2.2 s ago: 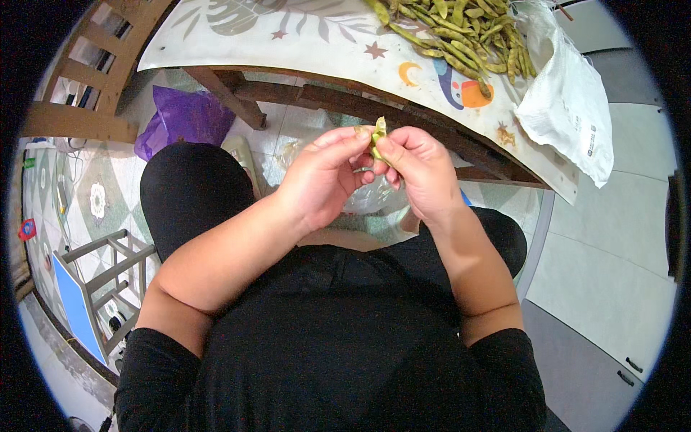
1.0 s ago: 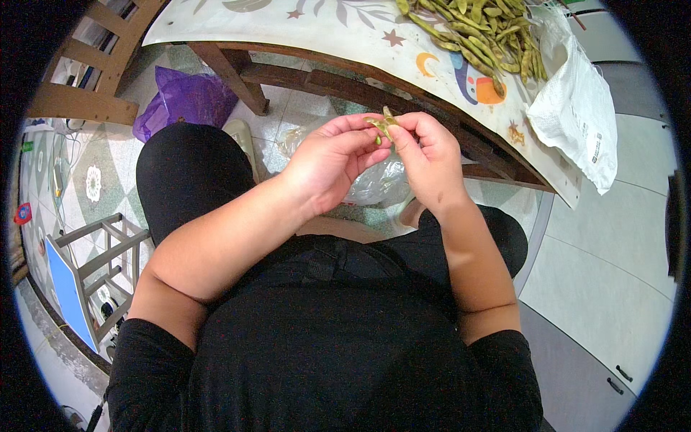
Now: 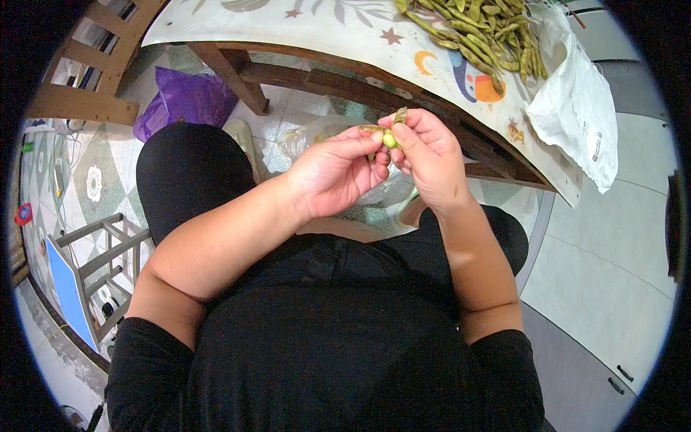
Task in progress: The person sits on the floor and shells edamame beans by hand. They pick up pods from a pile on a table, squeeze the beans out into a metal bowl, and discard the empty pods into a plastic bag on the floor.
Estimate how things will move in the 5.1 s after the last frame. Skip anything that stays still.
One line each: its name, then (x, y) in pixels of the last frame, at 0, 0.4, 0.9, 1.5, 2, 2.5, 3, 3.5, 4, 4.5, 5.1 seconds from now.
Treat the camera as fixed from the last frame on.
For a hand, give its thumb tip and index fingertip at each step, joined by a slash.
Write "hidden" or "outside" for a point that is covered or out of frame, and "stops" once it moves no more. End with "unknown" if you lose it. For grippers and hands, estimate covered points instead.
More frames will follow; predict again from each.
green edamame pod: (402, 4) (402, 4) (402, 4) (402, 4) (402, 4) outside (429, 19) (402, 127) (402, 149) (386, 163) (390, 163)
left hand: (375, 131)/(384, 132) (370, 132)/(378, 133) (372, 133)/(381, 132) (342, 111)/(351, 105) (348, 99)/(351, 105) (368, 117)/(376, 117) (368, 106)/(372, 103) (392, 144)/(390, 125) (392, 136)/(397, 124) (385, 149)/(377, 145) (378, 135)/(379, 137)
right hand: (396, 126)/(387, 123) (390, 128)/(383, 122) (387, 133)/(384, 120) (404, 124)/(398, 111) (413, 124)/(416, 121) (401, 7)/(423, 15) (455, 32)/(462, 32) (421, 137)/(425, 123) (403, 149)/(390, 148) (388, 153)/(381, 168) (397, 143)/(385, 167)

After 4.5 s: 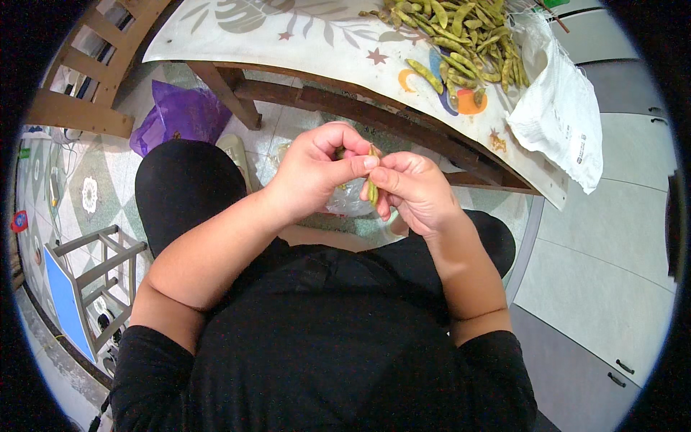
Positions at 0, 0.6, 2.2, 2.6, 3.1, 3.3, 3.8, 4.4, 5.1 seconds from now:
green edamame pod: (373, 176) (377, 176) (379, 154) (363, 145) (366, 134) (362, 138) (349, 146) (380, 132) hidden
handful of shelled edamame beans: hidden hidden hidden hidden hidden hidden (350, 164) (337, 148) outside
left hand: (372, 163)/(364, 160) (365, 151)/(366, 153) (368, 146)/(370, 153) (356, 140)/(359, 147) (358, 140)/(363, 141) (358, 143)/(363, 144) (353, 145)/(364, 145) (335, 132)/(351, 133) outside
right hand: (374, 167)/(368, 181) (383, 157)/(372, 180) (382, 144)/(377, 148) (372, 144)/(371, 145) (383, 142)/(379, 141) (379, 145)/(375, 145) (369, 155)/(370, 148) (392, 144)/(393, 133) (398, 160)/(402, 151)

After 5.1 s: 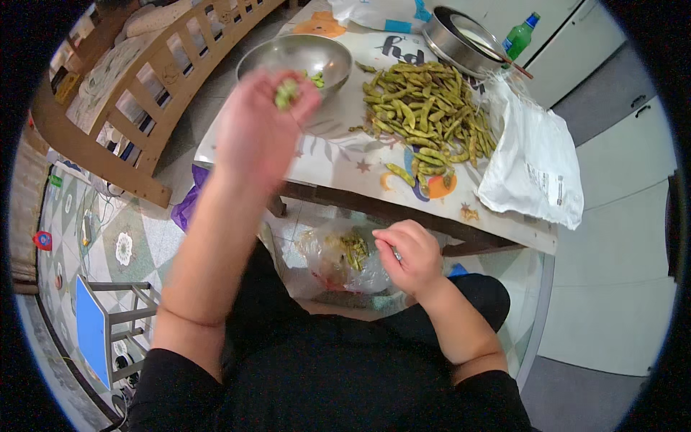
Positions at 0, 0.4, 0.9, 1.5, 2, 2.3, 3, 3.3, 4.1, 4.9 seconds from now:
green edamame pod: (399, 173) (399, 173) (399, 206) (364, 240) (363, 237) (366, 240) (373, 248) stops
left hand: (266, 72)/(292, 70) (374, 119)/(374, 111) (380, 205)/(382, 196) (364, 241)/(364, 230) (359, 240)/(356, 233) (362, 239)/(360, 235) (360, 235)/(361, 236) (361, 234)/(363, 235) stops
right hand: (382, 243)/(383, 236) (387, 250)/(388, 243) (410, 234)/(416, 221) (365, 251)/(361, 256) (364, 249)/(363, 258) (369, 245)/(366, 254) (375, 240)/(370, 251) (376, 239)/(369, 246) (370, 240)/(373, 243) (372, 241)/(372, 251)

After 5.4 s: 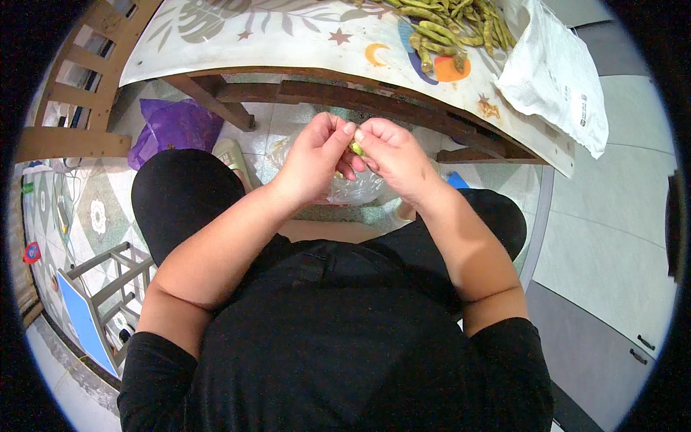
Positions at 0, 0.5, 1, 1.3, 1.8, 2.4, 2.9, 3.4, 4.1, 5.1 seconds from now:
green edamame pod: (356, 146) (353, 144) (355, 134) (353, 133) (352, 133) (346, 123) (346, 139) (359, 134) hidden hidden
handful of shelled edamame beans: hidden hidden hidden (343, 152) hidden hidden (335, 159) (346, 159) (281, 55) hidden
left hand: (350, 125)/(354, 135) (347, 143)/(351, 136) (349, 132)/(351, 136) (345, 127)/(352, 131) (354, 136)/(360, 138) (345, 129)/(349, 129) (345, 142)/(359, 136) (350, 133)/(357, 134) (251, 31)/(290, 25) (402, 21)/(407, 17)
right hand: (358, 135)/(357, 151) (358, 143)/(364, 150) (361, 130)/(361, 130) (360, 126)/(358, 125) (360, 127)/(361, 118) (350, 141)/(355, 149) (358, 158)/(366, 157) (364, 143)/(368, 161) (362, 150)/(377, 152) (373, 155)/(387, 154)

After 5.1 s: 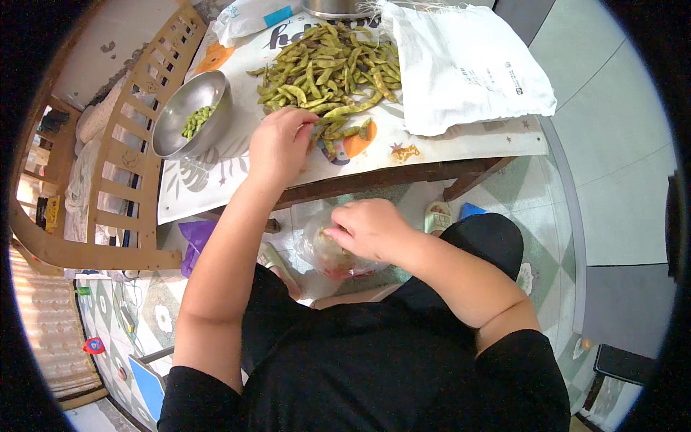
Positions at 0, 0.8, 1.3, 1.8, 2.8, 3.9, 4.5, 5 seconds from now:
green edamame pod: (321, 121) (311, 240) (316, 238) (318, 229) (316, 225) (316, 213) (312, 220) (303, 213)
left hand: (308, 127)/(311, 120) (307, 236)/(309, 223) (310, 226)/(308, 223) (304, 217)/(310, 218) (306, 218)/(317, 211) (312, 219)/(314, 217) (310, 219)/(313, 218) (303, 219)/(308, 224)
right hand: (331, 233)/(347, 227) (315, 240)/(316, 245) (313, 231)/(317, 244) (317, 222)/(317, 232) (320, 224)/(325, 222) (318, 212)/(321, 212) (314, 218)/(324, 230) (312, 219)/(321, 234)

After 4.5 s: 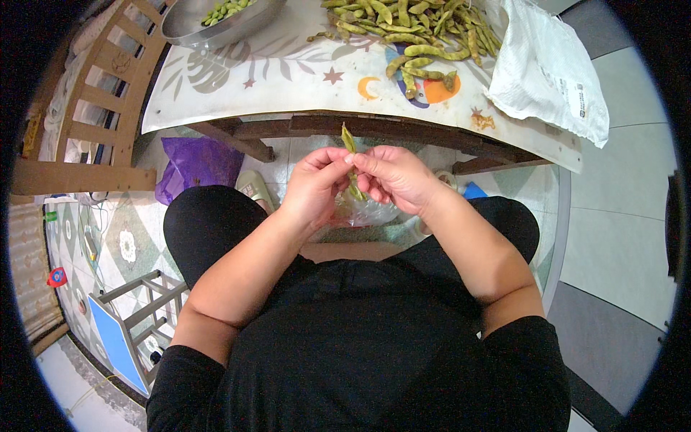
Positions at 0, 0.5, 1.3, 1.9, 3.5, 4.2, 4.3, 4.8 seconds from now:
green edamame pod: (409, 83) (409, 83) (409, 83) (409, 83) (382, 151) (351, 178) stops
left hand: (349, 157)/(351, 157) (344, 155)/(347, 162) (342, 159)/(341, 167) (346, 166)/(353, 167) (355, 165)/(364, 154) (354, 172)/(352, 168) (352, 173)/(349, 171) (353, 168)/(348, 176)
right hand: (357, 157)/(363, 174) (359, 157)/(363, 178) (355, 161)/(346, 180) (364, 177)/(372, 173) (402, 148)/(400, 140) (366, 171)/(363, 176) (366, 172)/(363, 180) (364, 170)/(361, 182)

